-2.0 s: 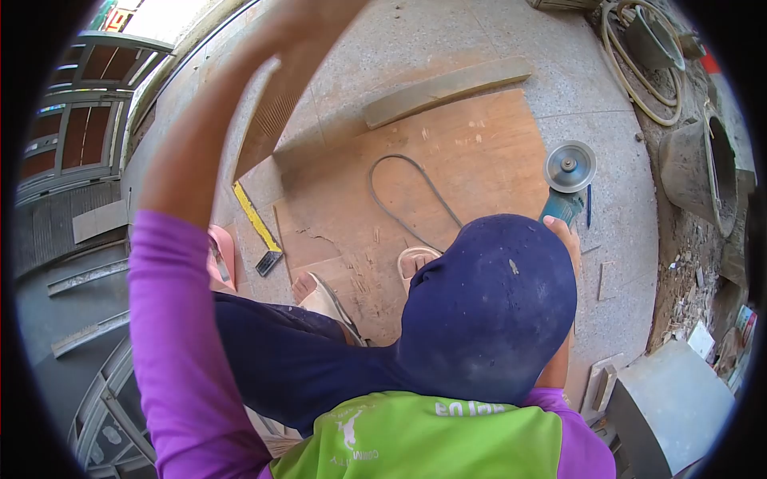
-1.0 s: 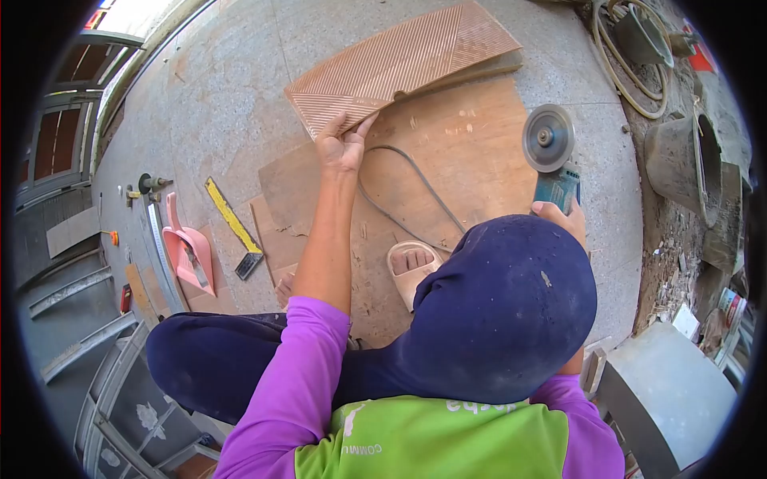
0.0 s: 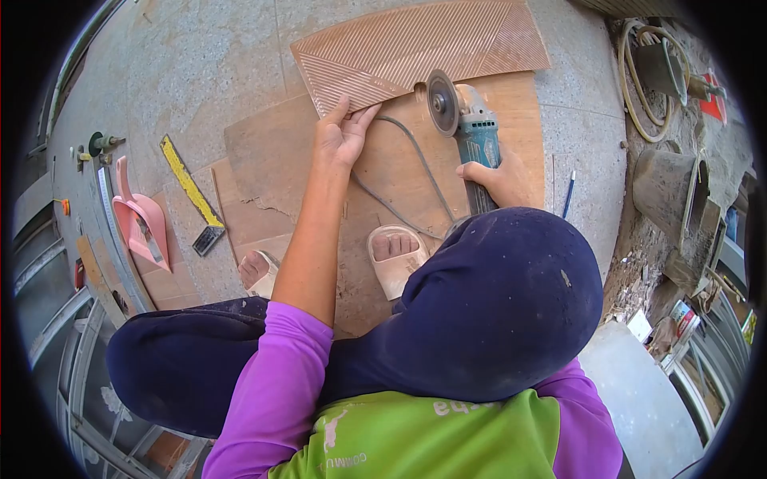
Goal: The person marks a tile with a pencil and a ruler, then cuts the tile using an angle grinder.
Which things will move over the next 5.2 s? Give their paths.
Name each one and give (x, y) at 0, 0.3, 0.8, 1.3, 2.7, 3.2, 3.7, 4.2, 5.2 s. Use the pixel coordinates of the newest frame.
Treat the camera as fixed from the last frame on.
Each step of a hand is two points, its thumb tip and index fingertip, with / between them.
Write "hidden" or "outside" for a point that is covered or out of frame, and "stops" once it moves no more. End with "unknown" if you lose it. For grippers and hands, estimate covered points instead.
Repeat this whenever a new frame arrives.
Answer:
ribbed terracotta tile: (418, 47) (418, 46) (417, 47) (416, 48) (415, 48) (415, 47) (414, 47) (415, 47) (443, 55)
teal corded angle grinder: (477, 137) (475, 131) (473, 129) (470, 126) (469, 127) (467, 128) (466, 129) (479, 136) (684, 269)
left hand: (343, 96)/(351, 89) (344, 96)/(351, 87) (348, 100)/(353, 90) (347, 99)/(352, 88) (347, 98)/(352, 88) (347, 98)/(352, 88) (347, 98)/(352, 87) (346, 97)/(351, 87) (457, 204)/(451, 199)

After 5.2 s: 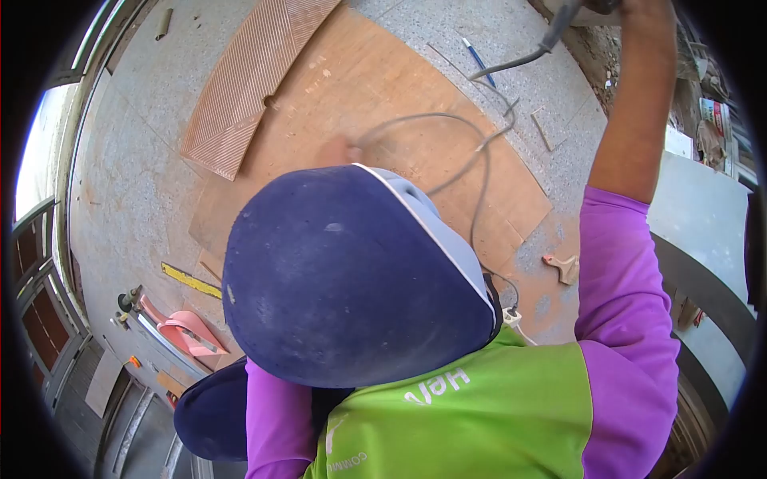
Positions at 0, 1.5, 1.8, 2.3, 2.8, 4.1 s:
teal corded angle grinder: (602, 5) (305, 103) stops
left hand: (365, 154)/(361, 154) (206, 161)/(217, 159) stops

